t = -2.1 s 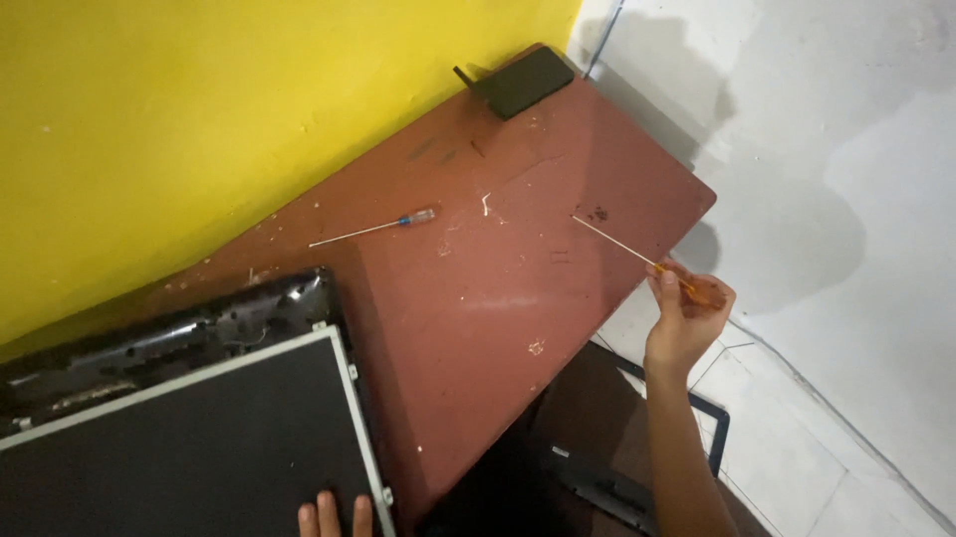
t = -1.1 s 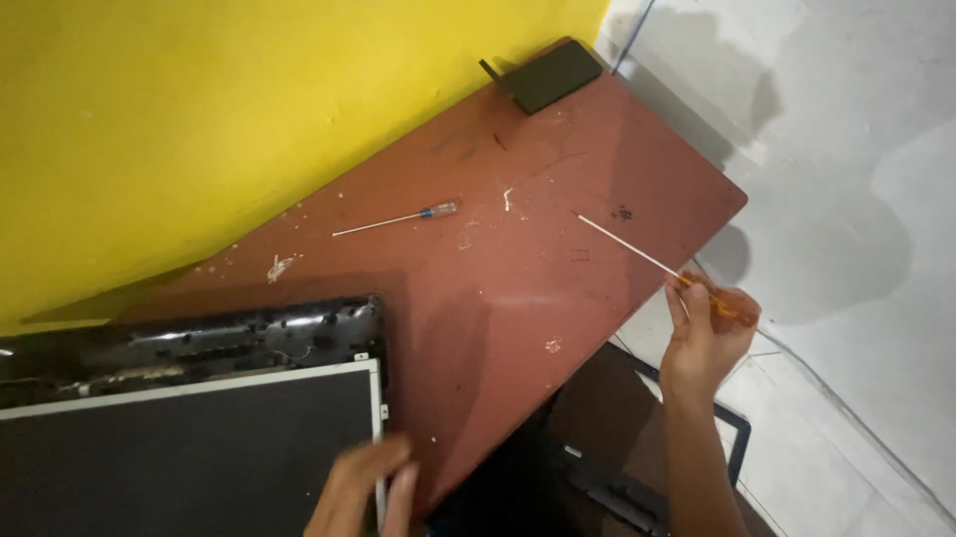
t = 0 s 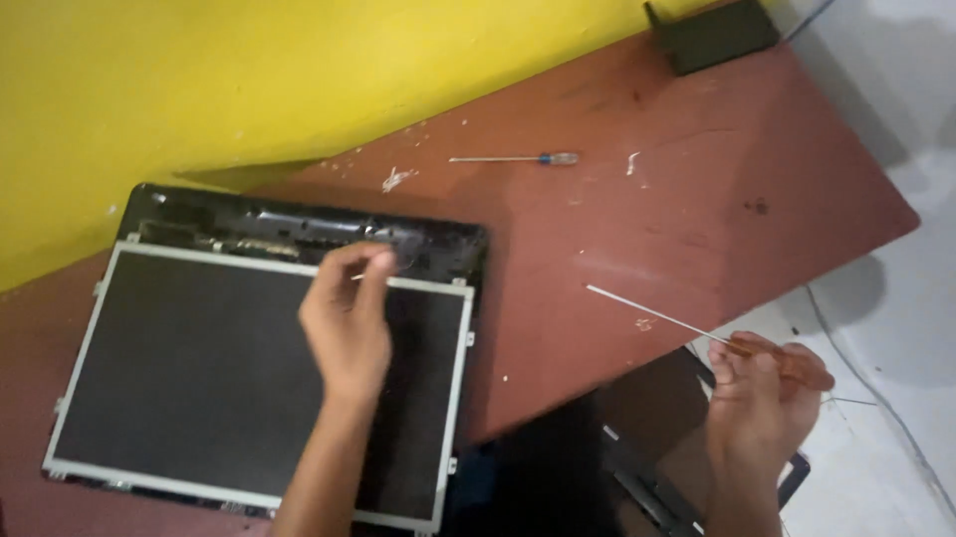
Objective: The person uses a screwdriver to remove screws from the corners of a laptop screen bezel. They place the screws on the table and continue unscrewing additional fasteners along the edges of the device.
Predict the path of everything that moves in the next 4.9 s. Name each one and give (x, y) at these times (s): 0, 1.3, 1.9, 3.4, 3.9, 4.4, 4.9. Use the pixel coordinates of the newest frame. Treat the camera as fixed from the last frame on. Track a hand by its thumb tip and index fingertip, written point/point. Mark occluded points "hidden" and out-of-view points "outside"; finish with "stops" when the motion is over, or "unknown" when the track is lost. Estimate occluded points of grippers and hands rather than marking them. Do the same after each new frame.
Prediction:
orange-handled screwdriver: (739, 346) (638, 346) (656, 342) (553, 395) (535, 382) (533, 383) (508, 393)
left hand: (382, 257)/(381, 255) (432, 376)/(430, 374) (463, 382)/(456, 372) (447, 384)/(443, 381) (461, 395)/(451, 378) (452, 388)/(451, 380) (466, 399)/(452, 370)
right hand: (753, 354)/(783, 358) (661, 342)/(668, 312) (674, 338)/(718, 290) (540, 422)/(545, 337) (542, 408)/(541, 371) (522, 408)/(513, 389) (492, 411)/(478, 385)

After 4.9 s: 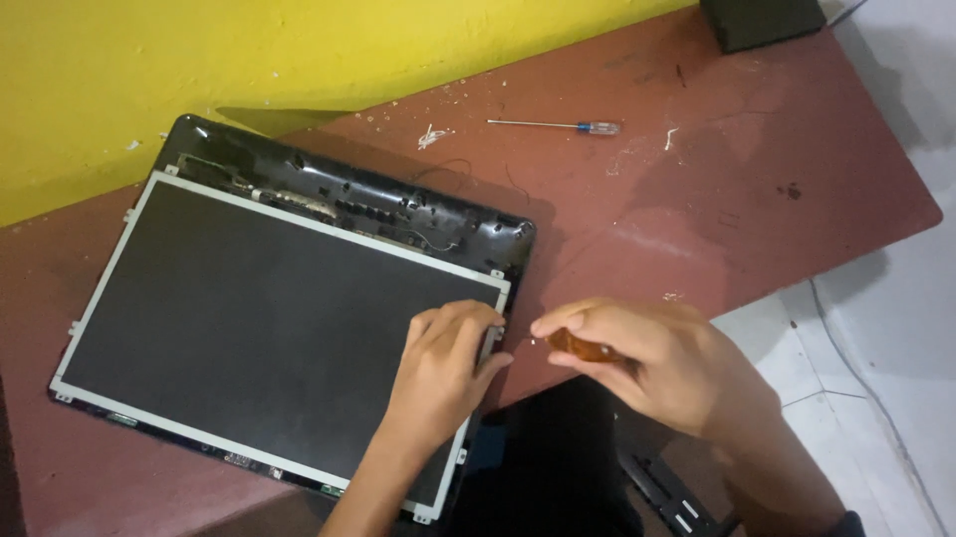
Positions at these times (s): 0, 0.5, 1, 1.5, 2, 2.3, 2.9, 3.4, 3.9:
left hand: (504, 358)/(496, 328) (568, 385)/(546, 329) (529, 388)/(603, 364) (532, 393)/(627, 374) (539, 348)/(585, 383) (535, 347)/(600, 343) (549, 361)/(586, 358) (575, 368)/(590, 356) (565, 375)/(620, 329)
right hand: (554, 362)/(542, 335) (520, 327)/(503, 314) (546, 337)/(563, 334) (566, 351)/(561, 313) (575, 325)/(590, 354) (572, 326)/(584, 346) (553, 358)/(545, 333) (548, 351)/(557, 305) (566, 321)/(590, 350)

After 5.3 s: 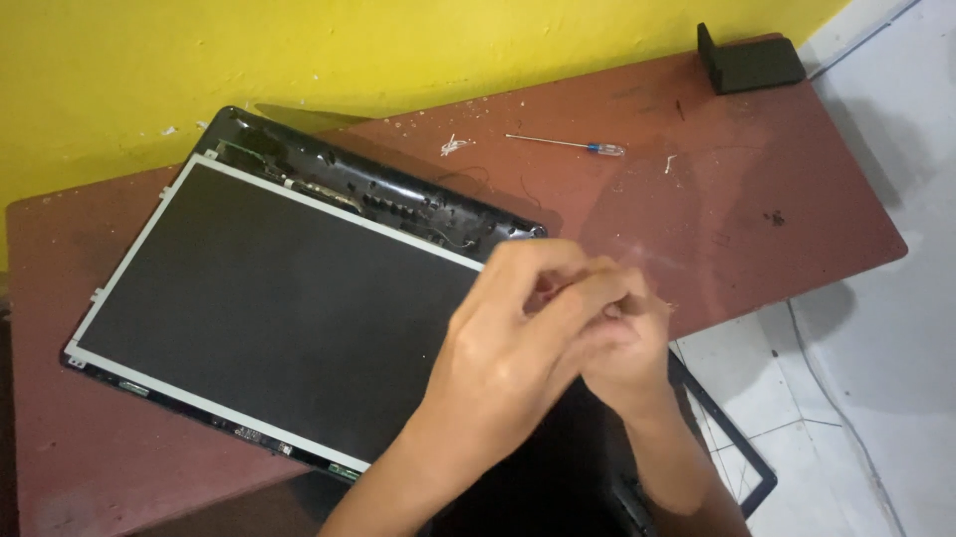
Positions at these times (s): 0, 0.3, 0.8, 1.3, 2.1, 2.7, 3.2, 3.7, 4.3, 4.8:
left hand: (623, 314)/(623, 272) (582, 302)/(609, 288) (599, 298)/(601, 286) (569, 325)/(619, 294) (569, 315)/(629, 296) (568, 312)/(618, 283) (570, 296)/(602, 281) (594, 292)/(618, 291) (555, 307)/(600, 300) (580, 303)/(613, 285)
right hand: (567, 316)/(592, 318) (566, 321)/(560, 315) (556, 305)/(589, 295) (583, 312)/(569, 274) (577, 306)/(595, 328) (566, 304)/(594, 325) (555, 323)/(542, 267) (568, 313)/(598, 323) (553, 313)/(573, 291) (578, 315)/(567, 286)

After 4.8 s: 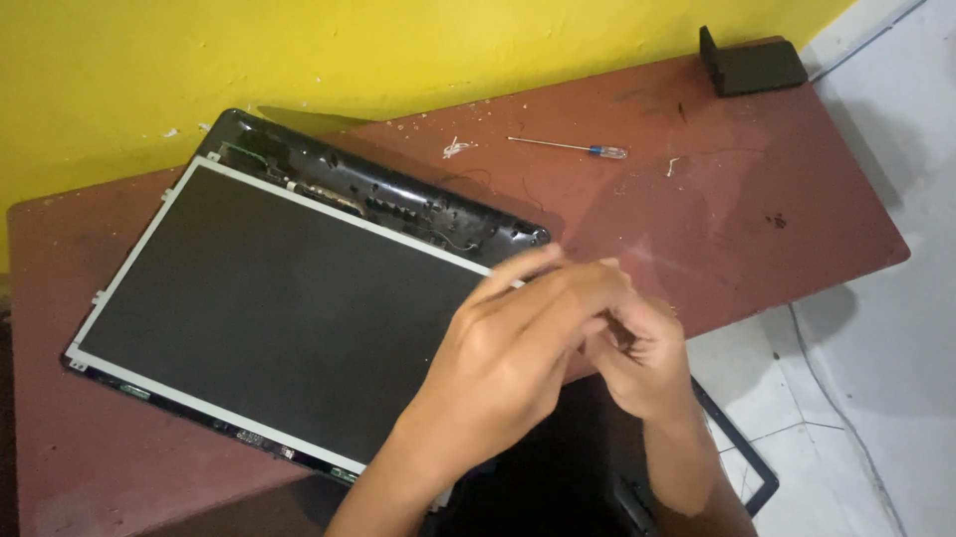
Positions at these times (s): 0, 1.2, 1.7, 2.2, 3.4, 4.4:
orange-handled screwdriver: hidden hidden hidden hidden (600, 304) (648, 286)
laptop screen assembly: (306, 307) (306, 307) (306, 307) (306, 307) (306, 307) (297, 344)
left hand: (585, 312)/(619, 293) (595, 301)/(622, 293) (564, 324)/(632, 316) (587, 302)/(618, 278) (545, 372)/(515, 300) (404, 476)/(435, 423)
right hand: (581, 320)/(569, 291) (560, 314)/(588, 349) (575, 325)/(603, 355) (565, 333)/(580, 349) (572, 313)/(596, 283) (661, 266)/(637, 261)

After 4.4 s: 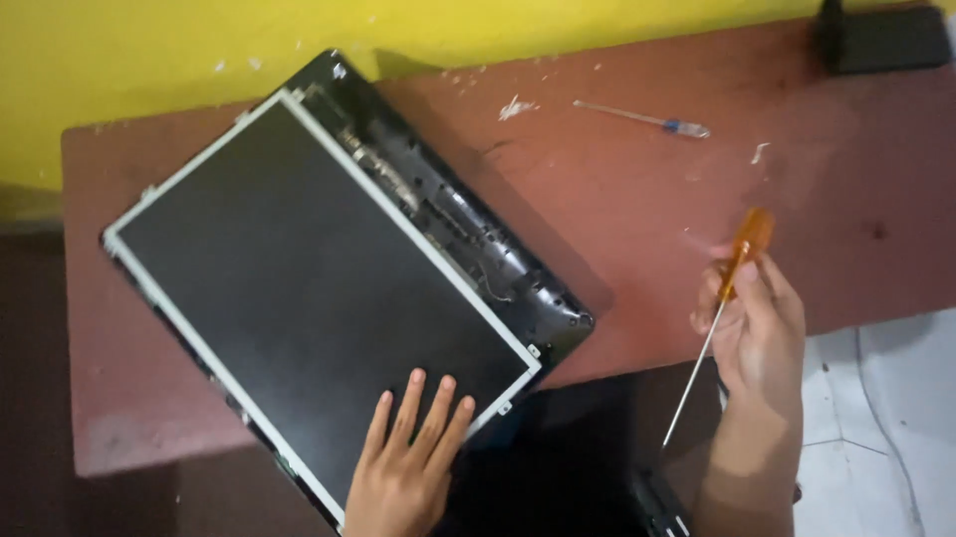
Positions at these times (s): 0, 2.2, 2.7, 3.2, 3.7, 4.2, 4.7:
orange-handled screwdriver: (729, 286) outside outside outside (910, 343) (884, 387) (840, 379)
laptop screen assembly: (341, 295) (323, 277) stops
small dark screw: hidden (941, 213) (941, 213) (909, 186) (700, 236) (650, 287) (589, 327)
right hand: (751, 267)/(721, 256) outside outside outside (907, 345)/outside (885, 394)/(933, 391) (847, 383)/(894, 365)

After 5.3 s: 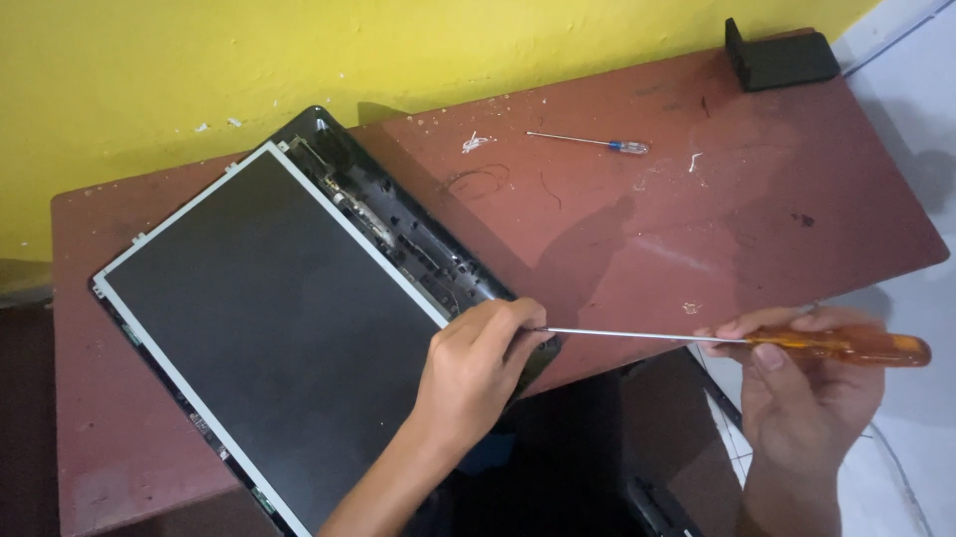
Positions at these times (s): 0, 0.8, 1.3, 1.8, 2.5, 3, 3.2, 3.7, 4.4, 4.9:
orange-handled screwdriver: (759, 342) (751, 347) (685, 381) (621, 356) (597, 350) (584, 359) (579, 367) (564, 386) (554, 366) (538, 323)
left hand: (540, 322)/(536, 322) (531, 322)/(530, 329) (506, 353)/(518, 350) (493, 371)/(493, 363) (500, 409)/(503, 364) (498, 406)/(504, 366) (498, 403)/(502, 366) (496, 400)/(502, 369) (527, 461)/(481, 351) (497, 388)/(463, 333)
right hand: (763, 343)/(802, 321) (746, 350)/(797, 328) (682, 398)/(698, 367) (611, 358)/(676, 314) (593, 362)/(641, 305) (580, 371)/(609, 310) (572, 384)/(594, 332) (555, 402)/(541, 382) (529, 384)/(532, 368) (526, 337)/(542, 287)

